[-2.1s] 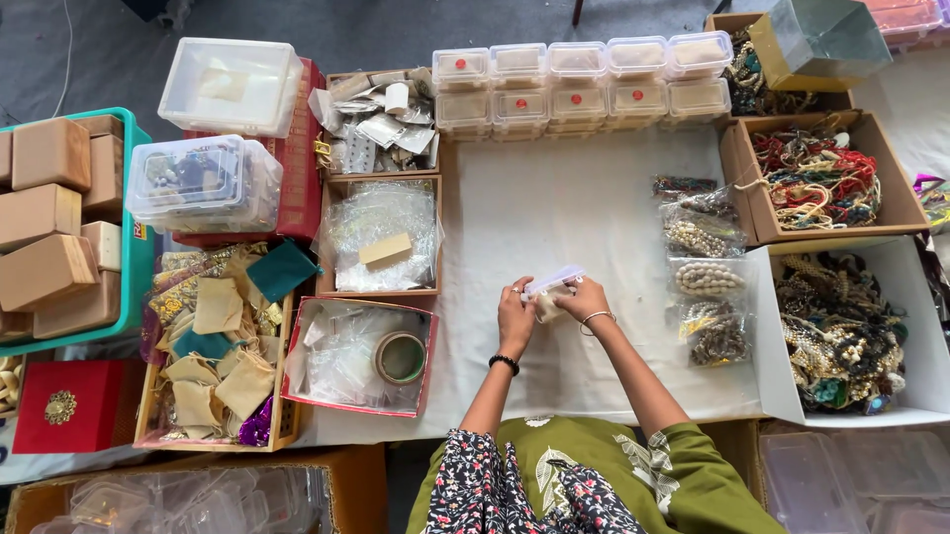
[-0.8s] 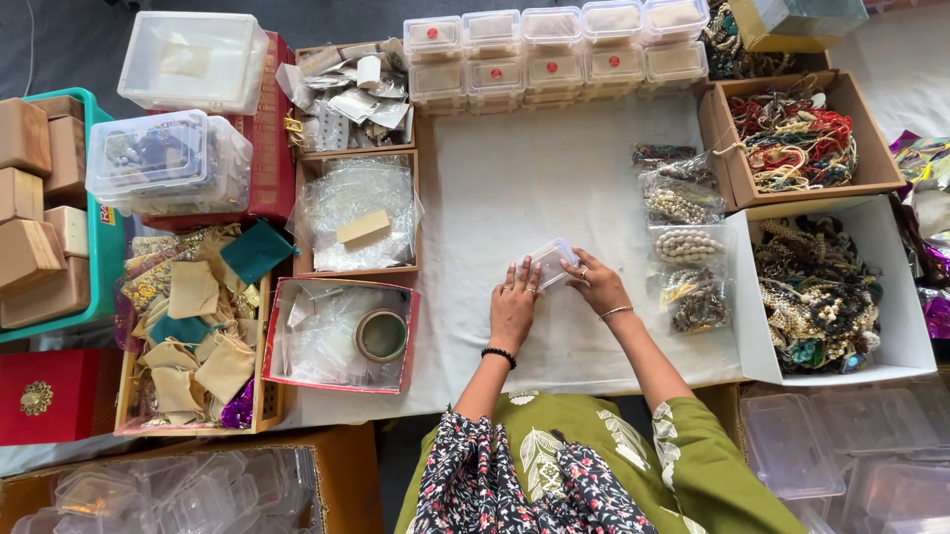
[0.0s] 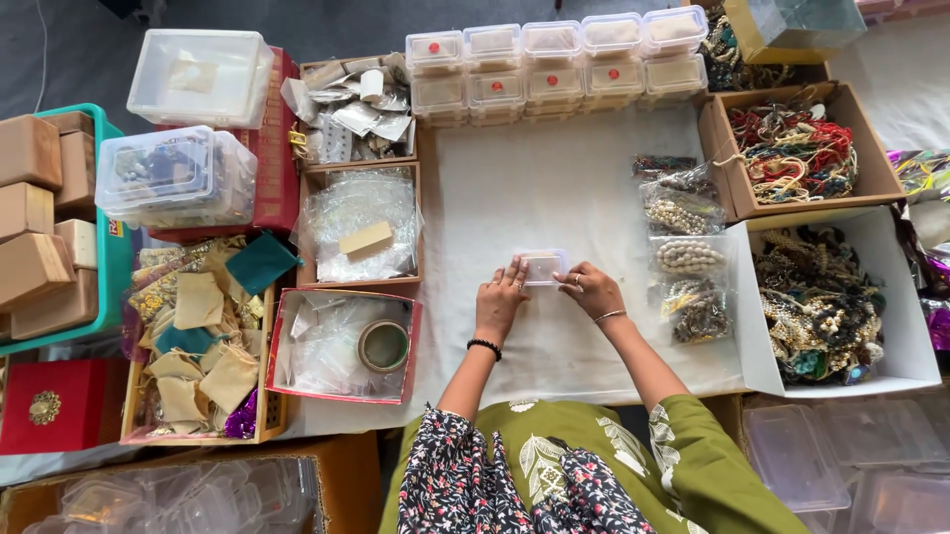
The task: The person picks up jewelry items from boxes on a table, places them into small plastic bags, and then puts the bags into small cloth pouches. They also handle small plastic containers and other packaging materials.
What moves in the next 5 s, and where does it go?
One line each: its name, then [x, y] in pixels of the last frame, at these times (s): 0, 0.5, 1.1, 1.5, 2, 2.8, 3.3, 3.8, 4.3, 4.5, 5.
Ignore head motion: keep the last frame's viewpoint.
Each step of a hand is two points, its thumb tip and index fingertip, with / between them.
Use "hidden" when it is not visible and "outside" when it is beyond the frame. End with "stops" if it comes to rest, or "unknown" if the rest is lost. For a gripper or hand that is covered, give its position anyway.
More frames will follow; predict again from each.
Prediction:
small clear plastic lidded container: [540, 268] [541, 265] [543, 265] [543, 259] [555, 140] [446, 84] stops
left hand: [526, 296]/[525, 262] [524, 285]/[525, 259] [517, 282]/[525, 260] [509, 312]/[493, 283] [509, 322]/[501, 296] stops
right hand: [560, 287]/[554, 274] [559, 284]/[557, 280] [559, 278]/[560, 281] [558, 271]/[567, 281] [572, 161]/[580, 168] [471, 108]/[464, 88] [599, 271]/[596, 265] [771, 290]/[790, 274] [841, 255]/[836, 252] [786, 182]/[794, 168] [766, 198]/[772, 156]

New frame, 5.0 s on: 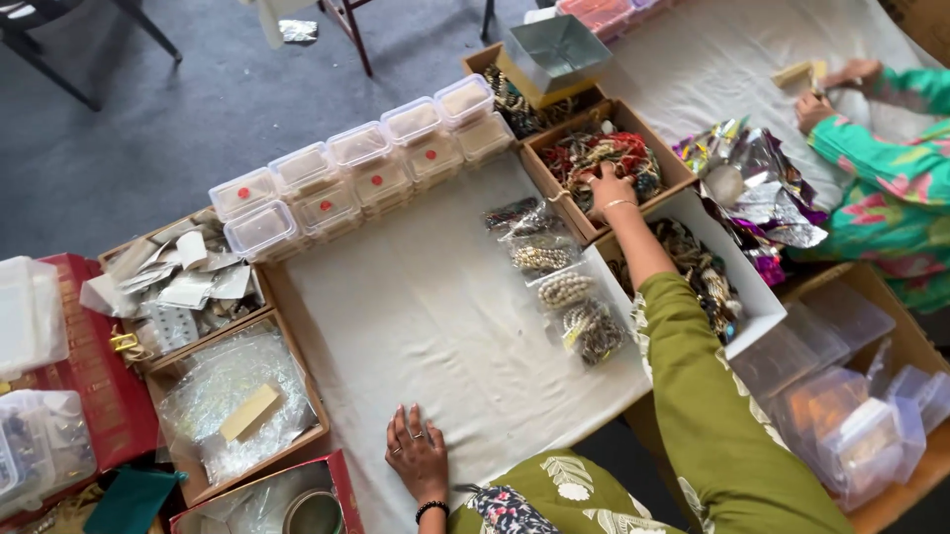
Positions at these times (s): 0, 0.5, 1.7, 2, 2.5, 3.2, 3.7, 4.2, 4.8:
cream necklace cord with dark bead: hidden hidden hidden hidden hidden hidden [585, 155] [599, 88] [439, 300]
left hand: [429, 426]/[413, 406] [431, 424]/[414, 404] [431, 425]/[414, 404] [432, 424]/[415, 403] [428, 423]/[410, 405] [430, 425]/[414, 405] [430, 423]/[413, 404] [429, 419]/[413, 401] [390, 348]/[426, 323]
right hand: [595, 214]/[584, 178] [594, 188]/[587, 170] [599, 138]/[597, 140] [585, 165]/[583, 157] [592, 120]/[597, 114] [595, 182]/[595, 163] [575, 165]/[591, 156] [634, 20]/[631, 34] [469, 243]/[450, 234]

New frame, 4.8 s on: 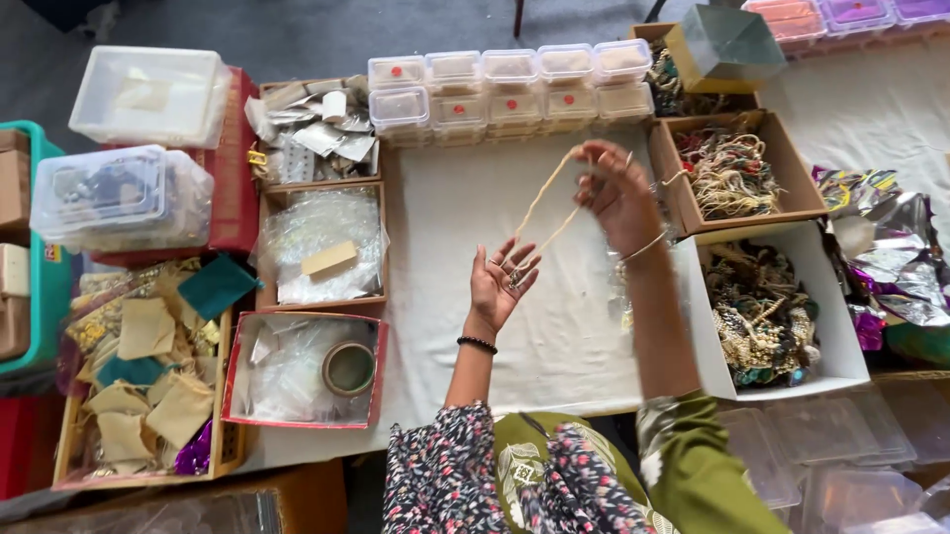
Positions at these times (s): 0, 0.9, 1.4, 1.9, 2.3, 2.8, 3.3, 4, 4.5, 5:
cream necklace cord with dark bead: [546, 212] [513, 264] [493, 276] [491, 297] [488, 275] [490, 278] [503, 250] [549, 241] stops
left hand: [478, 244]/[517, 238] [482, 254]/[526, 237] [428, 248]/[469, 229] [392, 253]/[438, 268] [429, 247]/[475, 273] [471, 287]/[467, 301] [510, 281]/[507, 247] [518, 283]/[522, 277] stops
right hand: [609, 157]/[592, 147] [514, 269]/[523, 255] [515, 291]/[523, 280] [530, 319]/[536, 308] [495, 282]/[497, 268] [510, 262]/[509, 266] [510, 216]/[509, 217] [588, 205]/[589, 205] [583, 207]/[581, 226] [574, 198]/[568, 211]

